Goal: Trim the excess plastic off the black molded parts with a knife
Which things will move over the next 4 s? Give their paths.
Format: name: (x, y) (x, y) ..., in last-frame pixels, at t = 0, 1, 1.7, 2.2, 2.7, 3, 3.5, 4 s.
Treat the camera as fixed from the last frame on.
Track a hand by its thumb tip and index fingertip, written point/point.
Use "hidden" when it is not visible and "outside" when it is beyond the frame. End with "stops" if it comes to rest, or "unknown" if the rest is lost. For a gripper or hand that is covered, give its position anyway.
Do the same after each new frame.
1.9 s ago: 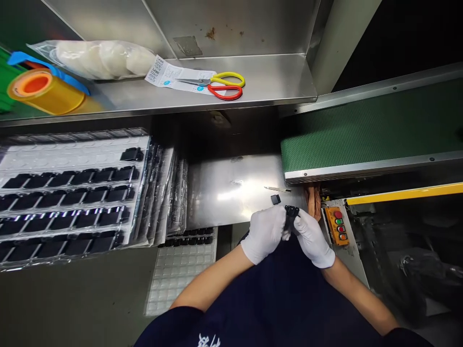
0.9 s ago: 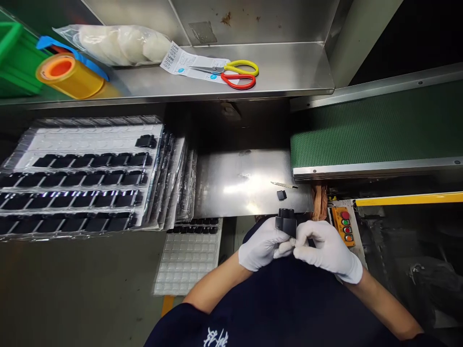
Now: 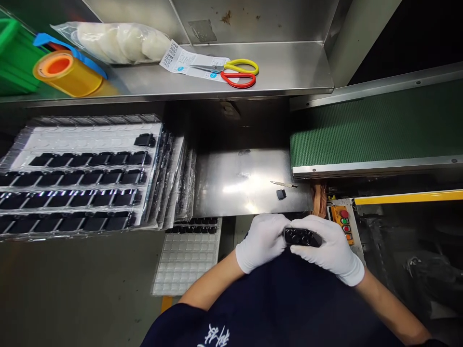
black molded plastic part: (301, 237) (296, 231) (290, 234) (294, 232) (314, 239) (319, 242) (317, 244) (308, 251)
left hand: (287, 232)/(290, 240) (291, 216)/(283, 228) (282, 217)/(288, 231) (283, 214)/(280, 234) (321, 279)/(315, 222) (331, 281)/(324, 235) (332, 280)/(325, 240) (342, 278)/(327, 244)
right hand: (291, 247)/(288, 227) (306, 224)/(289, 217) (302, 229)/(288, 219) (297, 235)/(288, 225) (318, 252)/(301, 242) (320, 255)/(303, 246) (324, 259)/(306, 246) (327, 259)/(307, 253)

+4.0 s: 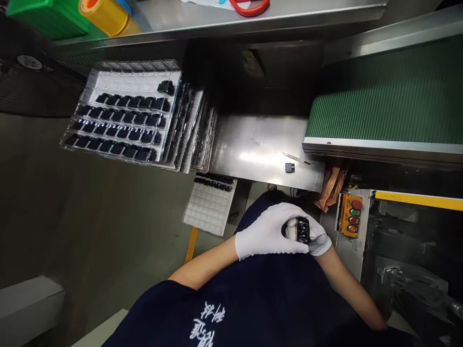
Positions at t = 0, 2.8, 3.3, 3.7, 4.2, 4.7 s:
black molded plastic part: (302, 229) (226, 196) stops
black molded plastic part: (290, 168) (290, 168) (290, 169) (297, 177) (312, 197) (296, 193)
left hand: (310, 256)/(310, 221) (234, 196)/(234, 197) (291, 177)/(286, 171) unknown
right hand: (305, 235)/(289, 225) (215, 191)/(218, 192) (298, 203)/(294, 210) (314, 207)/(308, 208) (314, 200)/(307, 205) (301, 195)/(297, 204)

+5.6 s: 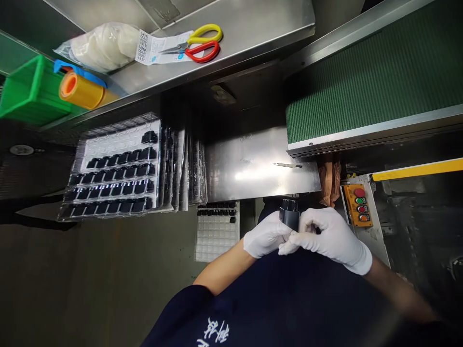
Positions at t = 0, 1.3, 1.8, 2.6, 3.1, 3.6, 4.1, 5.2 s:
black molded plastic part: (289, 215) (287, 240) (276, 236) (283, 232) (290, 238) (283, 228) (241, 217) (266, 252)
left hand: (300, 230)/(288, 238) (295, 220)/(289, 229) (289, 212)/(274, 232) (297, 229)/(287, 231) (296, 216)/(278, 231) (277, 203)/(280, 219) (259, 196)/(270, 216) (287, 205)/(272, 231)
right hand: (286, 243)/(304, 242) (310, 228)/(298, 227) (309, 219)/(295, 209) (293, 226)/(296, 228) (297, 228)/(296, 226) (298, 208)/(285, 222) (279, 210)/(266, 215) (304, 225)/(287, 223)

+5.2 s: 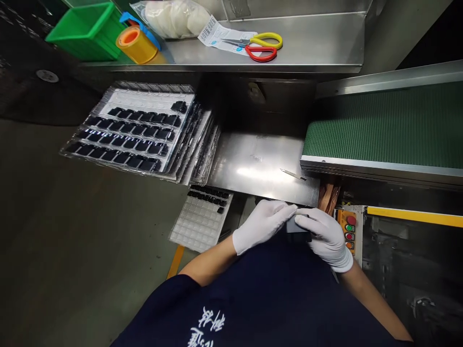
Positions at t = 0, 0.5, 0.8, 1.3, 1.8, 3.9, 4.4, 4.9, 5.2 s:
black molded plastic part: (297, 227) (294, 222) (285, 210) (295, 222) (319, 239) (185, 143) (155, 114) (130, 89) (130, 89)
left hand: (299, 205)/(277, 224) (284, 219)/(281, 221) (288, 217)/(277, 224) unknown
right hand: (304, 230)/(296, 220) (282, 232)/(286, 216) (291, 225)/(288, 241) (288, 233)/(298, 232) (303, 244)/(309, 223) (233, 175)/(233, 166) unknown

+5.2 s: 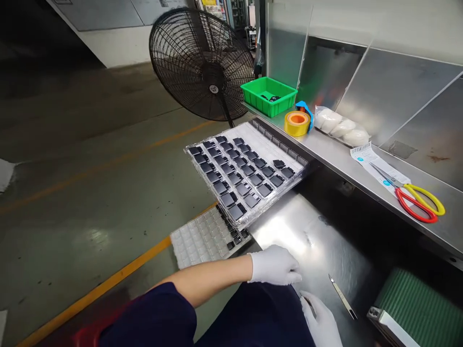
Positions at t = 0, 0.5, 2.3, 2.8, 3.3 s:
left hand: (303, 276)/(284, 279) (284, 170)/(278, 165) unknown

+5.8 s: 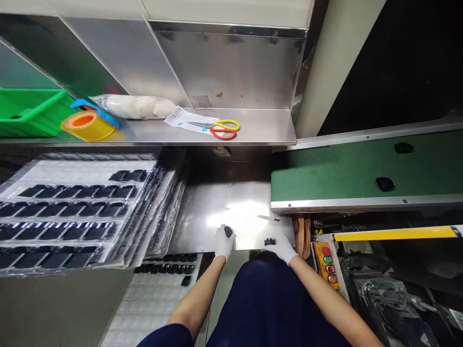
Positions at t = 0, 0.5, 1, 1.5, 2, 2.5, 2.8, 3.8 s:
black molded plastic part: (385, 183) (385, 183) (379, 189) (407, 284) (386, 297) (367, 295) (321, 275) (260, 255)
left hand: (234, 235)/(227, 226) (253, 230)/(253, 222) (389, 185)/(380, 193) (427, 289)/(390, 274) (341, 249)/(329, 260) (314, 258)/(304, 270) (323, 300)/(327, 262) (270, 267)/(269, 253)

